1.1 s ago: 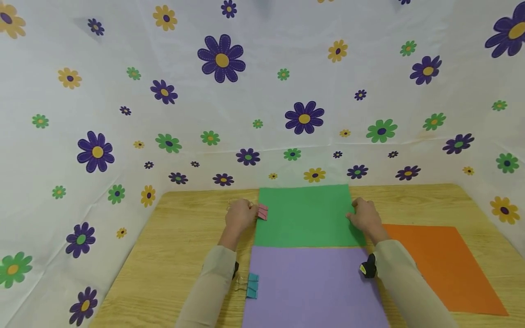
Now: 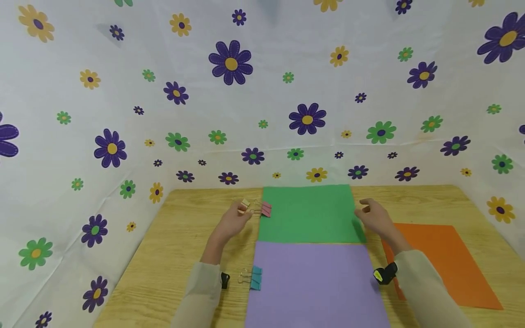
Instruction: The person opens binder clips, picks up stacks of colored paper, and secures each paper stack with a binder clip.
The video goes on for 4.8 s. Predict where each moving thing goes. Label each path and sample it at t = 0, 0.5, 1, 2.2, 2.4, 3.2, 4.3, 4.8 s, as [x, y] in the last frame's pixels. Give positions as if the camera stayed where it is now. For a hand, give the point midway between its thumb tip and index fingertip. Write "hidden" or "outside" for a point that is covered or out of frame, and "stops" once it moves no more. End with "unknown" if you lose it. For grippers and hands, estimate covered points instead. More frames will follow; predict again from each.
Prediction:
orange paper stack: [441, 262] [441, 262] [441, 262] [441, 262] [441, 262] [441, 262] [441, 262] [429, 261]
right hand: [344, 203] [344, 204] [339, 210] [325, 221] [336, 219] [379, 217] [407, 240] [410, 239]

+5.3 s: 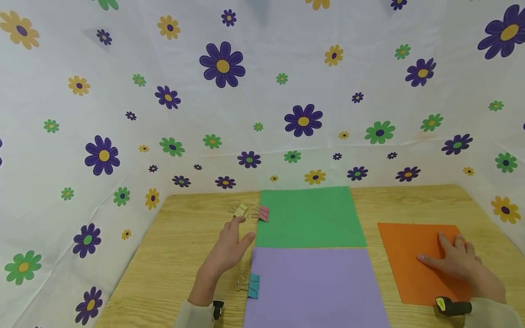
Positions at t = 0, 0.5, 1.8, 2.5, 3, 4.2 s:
orange paper stack: [431, 265] [432, 257] [432, 248] stops
left hand: [242, 221] [244, 222] [241, 219] [220, 202] stops
right hand: [413, 239] [412, 235] [412, 227] stops

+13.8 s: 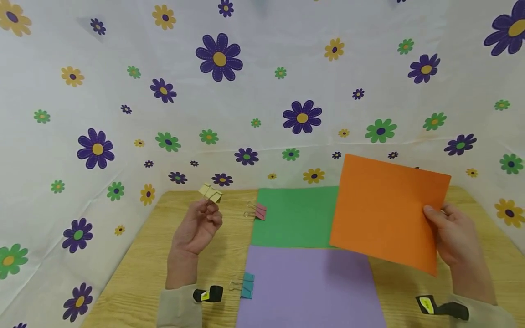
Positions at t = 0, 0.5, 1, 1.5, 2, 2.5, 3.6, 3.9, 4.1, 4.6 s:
orange paper stack: [389, 211] [385, 214] [380, 216] [375, 219] [371, 221] [368, 223] [344, 232] [338, 235] stops
yellow binder clip: [211, 193] [210, 193] [218, 197] [223, 198] [230, 203] [242, 208] [264, 216] [267, 219] [271, 221] [275, 223]
left hand: [204, 196] [207, 196] [207, 202] [215, 202] [220, 205] [230, 211] [249, 218] [252, 220] [255, 222] [259, 224]
right hand: [406, 201] [403, 201] [399, 201] [393, 201] [389, 201] [385, 202] [362, 204] [358, 204] stops

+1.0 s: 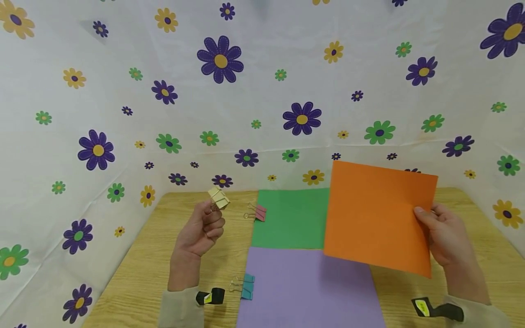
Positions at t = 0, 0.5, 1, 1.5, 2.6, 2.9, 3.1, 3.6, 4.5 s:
orange paper stack: [380, 217] [375, 220] [371, 221] [368, 223] [344, 233] [338, 235] [337, 236] stops
yellow binder clip: [218, 198] [224, 199] [230, 204] [243, 209] [264, 217] [268, 220] [271, 221] [275, 224] [283, 227]
left hand: [208, 203] [216, 203] [221, 205] [231, 212] [250, 218] [253, 221] [255, 222] [260, 225] [267, 227]
right hand: [398, 202] [392, 201] [388, 201] [384, 202] [362, 205] [357, 205] [356, 205] [355, 205] [352, 206]

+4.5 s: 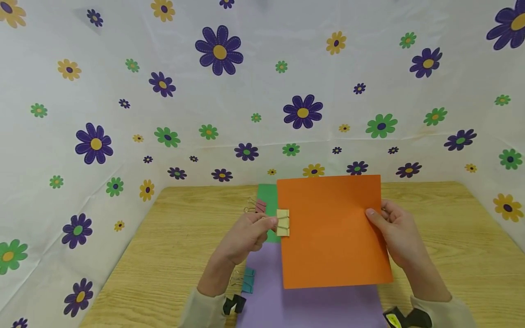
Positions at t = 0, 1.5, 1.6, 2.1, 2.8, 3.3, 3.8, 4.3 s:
orange paper stack: [333, 231] [328, 228] [328, 227] [329, 225] [338, 232] [346, 235] [367, 235] [393, 236]
yellow binder clip: [283, 222] [282, 221] [282, 221] [283, 220] [290, 228] [300, 234] [321, 228] [347, 229]
left hand: [267, 222] [267, 220] [267, 220] [267, 218] [274, 220] [279, 228] [295, 227] [321, 223]
right hand: [352, 201] [349, 202] [349, 203] [351, 203] [357, 206] [365, 208] [386, 213] [411, 217]

